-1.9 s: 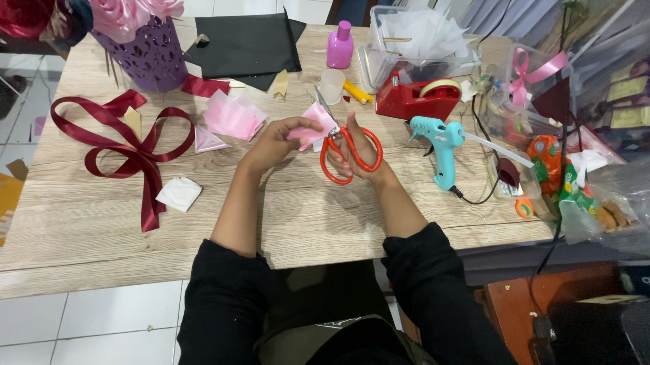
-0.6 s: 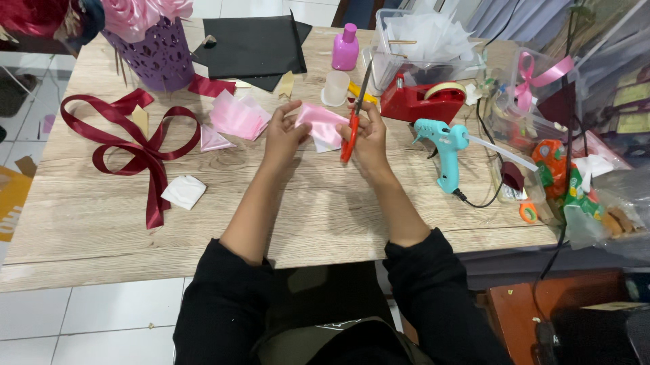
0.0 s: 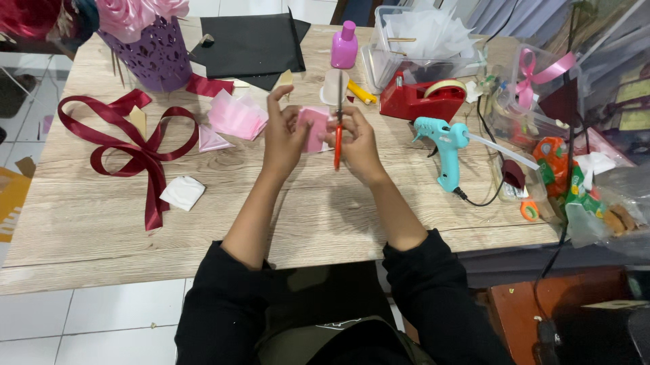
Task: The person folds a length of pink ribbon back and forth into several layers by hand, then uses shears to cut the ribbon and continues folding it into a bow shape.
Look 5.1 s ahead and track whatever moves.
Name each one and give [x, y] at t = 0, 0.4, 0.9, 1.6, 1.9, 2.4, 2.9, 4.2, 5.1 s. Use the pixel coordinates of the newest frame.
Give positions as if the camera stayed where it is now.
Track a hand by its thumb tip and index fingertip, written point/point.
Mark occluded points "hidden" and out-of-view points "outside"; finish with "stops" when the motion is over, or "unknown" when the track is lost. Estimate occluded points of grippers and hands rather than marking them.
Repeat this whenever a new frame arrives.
orange-handled shears: [338, 122] [348, 123] [353, 122] [338, 143] [337, 141] [339, 142] [347, 136] stops
folded pink ribbon: [313, 129] [322, 141] [307, 124] [300, 120] [304, 119] [304, 122] [310, 127] [310, 122] [315, 125]
left hand: [310, 121]/[289, 88] [319, 137]/[312, 102] [303, 119]/[311, 122] [298, 114]/[305, 118] [302, 114]/[308, 120] [302, 116]/[307, 124] [304, 126]/[310, 129] [301, 123]/[303, 128] [305, 127]/[308, 134]
right hand: [317, 135]/[333, 112] [329, 132]/[343, 110] [335, 124]/[341, 115] [347, 124]/[316, 149] [349, 122]/[313, 146] [353, 116]/[314, 161] [365, 110]/[340, 165] [361, 116]/[323, 146] [375, 106]/[342, 162]

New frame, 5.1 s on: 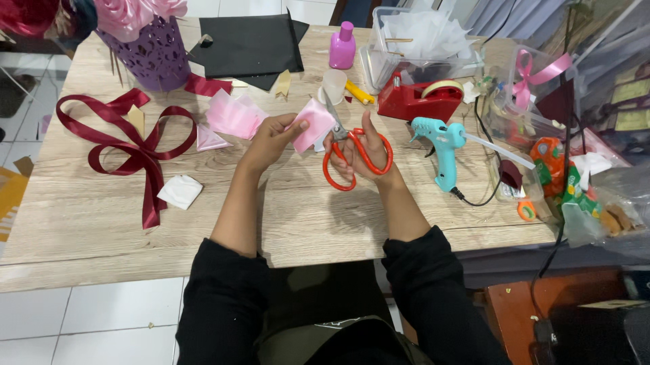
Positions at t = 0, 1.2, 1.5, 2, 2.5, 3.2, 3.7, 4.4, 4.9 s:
orange-handled shears: [342, 135] [342, 135] [342, 135] [367, 127] stops
folded pink ribbon: [314, 125] [314, 127] [317, 131] [302, 120] [312, 125] [326, 145] [326, 140] [321, 137] [319, 135]
left hand: [305, 127]/[307, 133] [313, 127]/[315, 136] [314, 132]/[315, 140] [300, 119]/[308, 121] [310, 123]/[317, 129] [328, 140]/[323, 128] [318, 132]/[329, 131] [311, 123]/[332, 132] [311, 139]/[332, 140]
right hand: [373, 106]/[340, 161] [358, 113]/[318, 125] [364, 112]/[322, 131] [360, 137]/[373, 129] [320, 129]/[332, 100] [328, 137]/[324, 127] [334, 131]/[336, 114] [324, 131]/[327, 115] [317, 148]/[325, 103]

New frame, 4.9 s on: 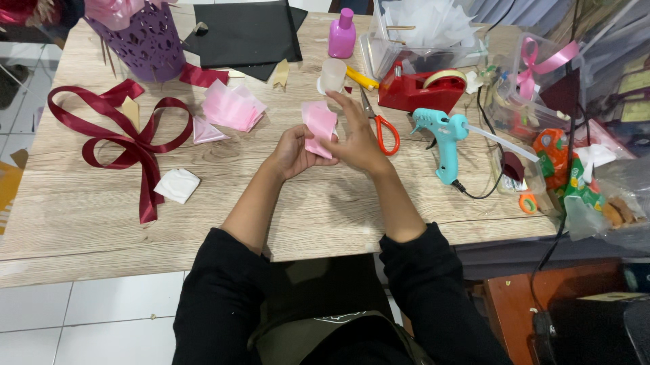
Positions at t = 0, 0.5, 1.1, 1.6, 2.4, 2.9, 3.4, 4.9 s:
folded pink ribbon: [320, 128] [318, 127] [307, 114] [272, 107] [275, 107] [246, 100] [264, 109] [272, 111]
left hand: [312, 132]/[333, 132] [316, 122]/[332, 124] [302, 109]/[311, 105] [276, 104]/[275, 103] [269, 98]/[267, 98] [256, 106]/[238, 98] [277, 118]/[262, 109] [274, 113]/[267, 111]
right hand: [318, 142]/[327, 94] [309, 162]/[324, 94] [337, 114]/[338, 98] [329, 127]/[337, 118] [286, 109]/[291, 112] [284, 108]/[294, 96] [282, 106]/[286, 107] [281, 112]/[289, 109]

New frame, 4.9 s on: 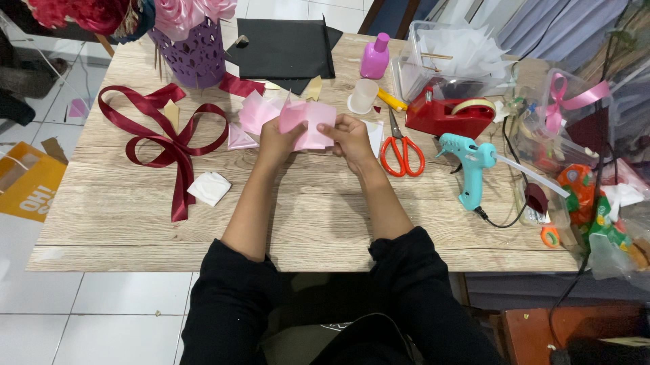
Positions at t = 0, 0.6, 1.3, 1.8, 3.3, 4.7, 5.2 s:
folded pink ribbon: [308, 124] [301, 129] [279, 122] [279, 117] [284, 121] [297, 125] [291, 124]
left hand: [309, 126]/[302, 124] [308, 130]/[295, 126] [284, 117]/[285, 114] [286, 122]/[275, 122] [303, 128]/[297, 129] [313, 135]/[300, 125] [306, 121]/[296, 118]
right hand: [317, 126]/[324, 123] [318, 114]/[328, 113] [330, 112]/[332, 113] [325, 110]/[340, 97] [316, 110]/[321, 113] [304, 127]/[308, 125] [316, 109]/[320, 108]

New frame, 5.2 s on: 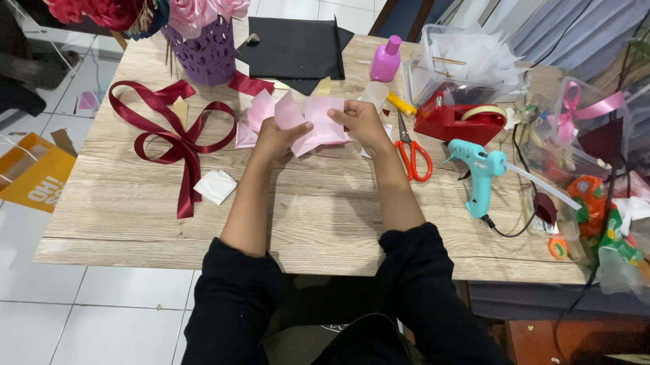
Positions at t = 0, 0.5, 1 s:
folded pink ribbon: [301, 126] [290, 122] [318, 127]
left hand: [316, 123]/[306, 120] [297, 133]/[293, 126] [319, 139]/[322, 123]
right hand: [326, 111]/[330, 111] [328, 122]/[346, 107] [325, 108]/[331, 114]

